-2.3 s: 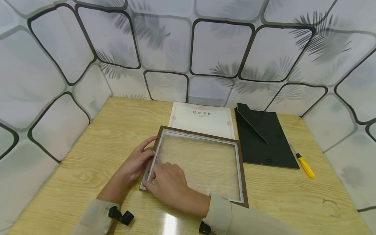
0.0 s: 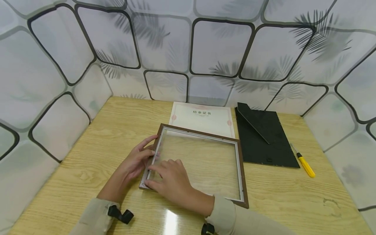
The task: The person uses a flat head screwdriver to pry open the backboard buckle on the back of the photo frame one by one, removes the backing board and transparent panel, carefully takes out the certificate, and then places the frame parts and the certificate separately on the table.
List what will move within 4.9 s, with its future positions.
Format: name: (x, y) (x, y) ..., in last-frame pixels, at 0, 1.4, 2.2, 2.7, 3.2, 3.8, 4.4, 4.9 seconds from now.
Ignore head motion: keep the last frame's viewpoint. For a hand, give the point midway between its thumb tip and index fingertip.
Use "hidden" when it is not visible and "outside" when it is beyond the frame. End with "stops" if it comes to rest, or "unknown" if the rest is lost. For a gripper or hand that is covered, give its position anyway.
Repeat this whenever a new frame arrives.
transparent panel: (197, 164) (198, 164) (198, 164) (197, 164) (198, 164) (200, 162) (209, 152) (219, 146)
right hand: (147, 176) (148, 176) (151, 172) (152, 176) (154, 174) (160, 162) (178, 149) (203, 138)

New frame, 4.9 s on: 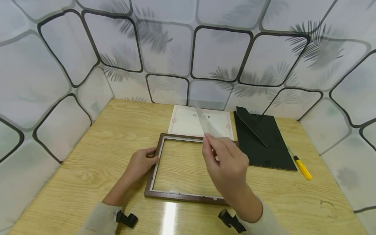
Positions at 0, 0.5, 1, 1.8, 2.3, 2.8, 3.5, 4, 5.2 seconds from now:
transparent panel: (220, 147) (241, 144) (271, 159) (290, 171) (294, 176) (291, 178) (287, 182) (286, 173) (267, 146)
right hand: (205, 138) (254, 138) (297, 139) (356, 149) (349, 154) (340, 167) (328, 182) (334, 177) (316, 156)

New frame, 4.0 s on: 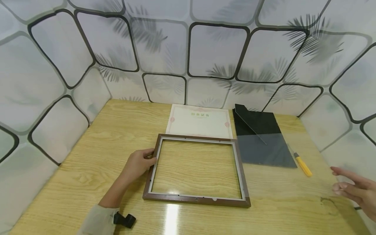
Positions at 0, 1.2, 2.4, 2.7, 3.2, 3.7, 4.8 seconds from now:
transparent panel: (286, 171) (266, 144) (207, 124) (195, 122) (176, 122) (159, 122) (141, 122)
right hand: (334, 174) (316, 154) (243, 120) (229, 117) (206, 118) (187, 121) (169, 122)

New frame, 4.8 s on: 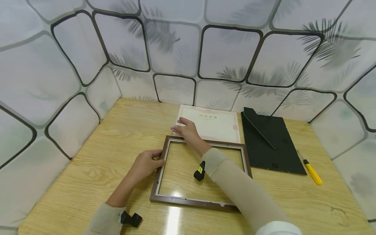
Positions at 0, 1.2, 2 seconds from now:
transparent panel: (150, 121) (141, 121) (141, 121)
right hand: (178, 122) (164, 122) (165, 125)

